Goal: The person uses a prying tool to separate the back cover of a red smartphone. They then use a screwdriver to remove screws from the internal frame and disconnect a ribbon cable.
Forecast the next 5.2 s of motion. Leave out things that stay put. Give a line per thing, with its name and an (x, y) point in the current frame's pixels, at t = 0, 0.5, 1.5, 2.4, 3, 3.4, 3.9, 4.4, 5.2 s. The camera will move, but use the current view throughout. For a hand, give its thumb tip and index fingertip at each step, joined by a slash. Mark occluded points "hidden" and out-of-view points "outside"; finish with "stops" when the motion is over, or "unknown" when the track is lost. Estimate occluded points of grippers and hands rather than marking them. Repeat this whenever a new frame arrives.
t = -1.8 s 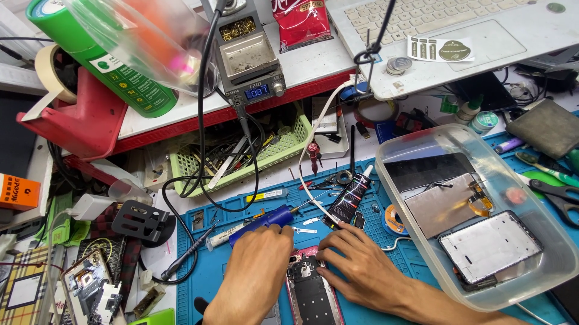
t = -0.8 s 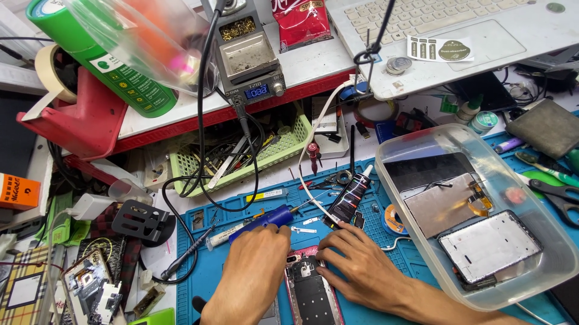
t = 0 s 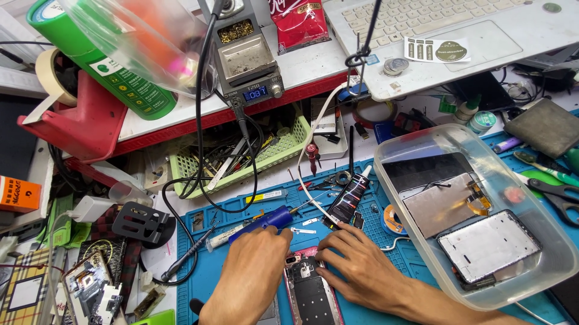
small silver precision screwdriver: hidden hidden (281, 247) (282, 248) (283, 250) (283, 252) (282, 241) (281, 226) (282, 226)
left hand: (270, 255)/(280, 250) (270, 256)/(280, 246) (275, 235)/(266, 254) (273, 240)/(265, 254) (273, 239)/(267, 255) (276, 240)/(266, 257) (278, 232)/(265, 250) (283, 236)/(270, 235) (285, 234)/(271, 234)
right hand: (316, 271)/(319, 260) (316, 271)/(319, 260) (316, 272)/(318, 261) (316, 272)/(316, 258) (316, 273)/(317, 258) (316, 272)/(317, 259) (316, 272)/(317, 258) (314, 286)/(296, 259) (315, 284)/(302, 262)

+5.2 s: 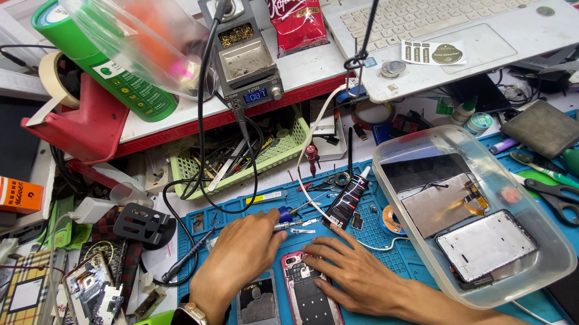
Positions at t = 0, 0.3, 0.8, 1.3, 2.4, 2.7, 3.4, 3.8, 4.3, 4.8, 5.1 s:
right hand: (314, 284)/(301, 262) (315, 284)/(295, 259) (314, 291)/(292, 257) (312, 290)/(295, 258) (309, 290)/(293, 253) (311, 282)/(298, 253) (321, 258)/(312, 249) (325, 264)/(317, 246) (323, 264)/(315, 239) (329, 260)/(321, 243) (326, 285)/(330, 278)

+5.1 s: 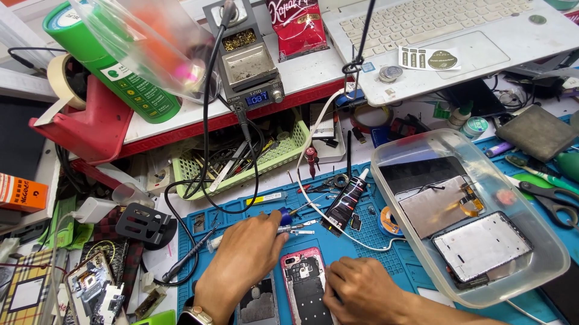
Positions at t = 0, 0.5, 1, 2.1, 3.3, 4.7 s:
small silver precision screwdriver: (284, 229) (291, 233) (298, 246) (283, 240) (295, 254) (297, 255)
left hand: (286, 236)/(275, 232) (291, 242)/(276, 241) (301, 249)/(283, 255) (285, 246)/(270, 250) (298, 259)/(281, 261) (298, 263)/(287, 261)
right hand: (325, 285)/(329, 279) (324, 291)/(332, 293) (323, 259)/(321, 247) (328, 257)/(321, 244) (320, 258)/(317, 253) (317, 261)/(320, 256)

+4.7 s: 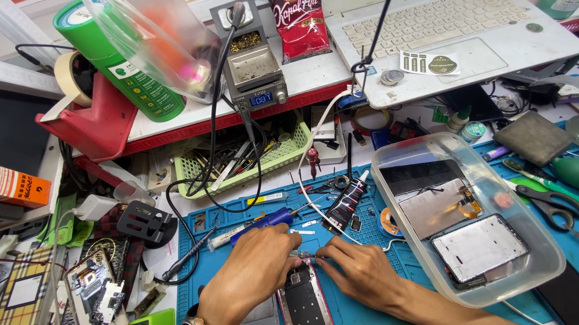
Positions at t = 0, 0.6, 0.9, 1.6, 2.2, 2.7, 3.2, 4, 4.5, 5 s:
left hand: (299, 261)/(287, 260) (289, 256)/(269, 264) (286, 256)/(270, 261) (291, 258)/(277, 261) (285, 263)/(299, 252) (291, 263)/(300, 252) (293, 262)/(308, 245) (290, 267)/(297, 261) (288, 261)/(289, 271) (305, 264)/(295, 254)
right hand: (317, 260)/(320, 255) (311, 266)/(313, 239) (309, 310)/(294, 251) (311, 311)/(297, 247) (311, 310)/(303, 255) (311, 311)/(304, 254) (309, 311)/(306, 257) (310, 311)/(305, 257) (310, 311)/(303, 253) (309, 306)/(306, 256)

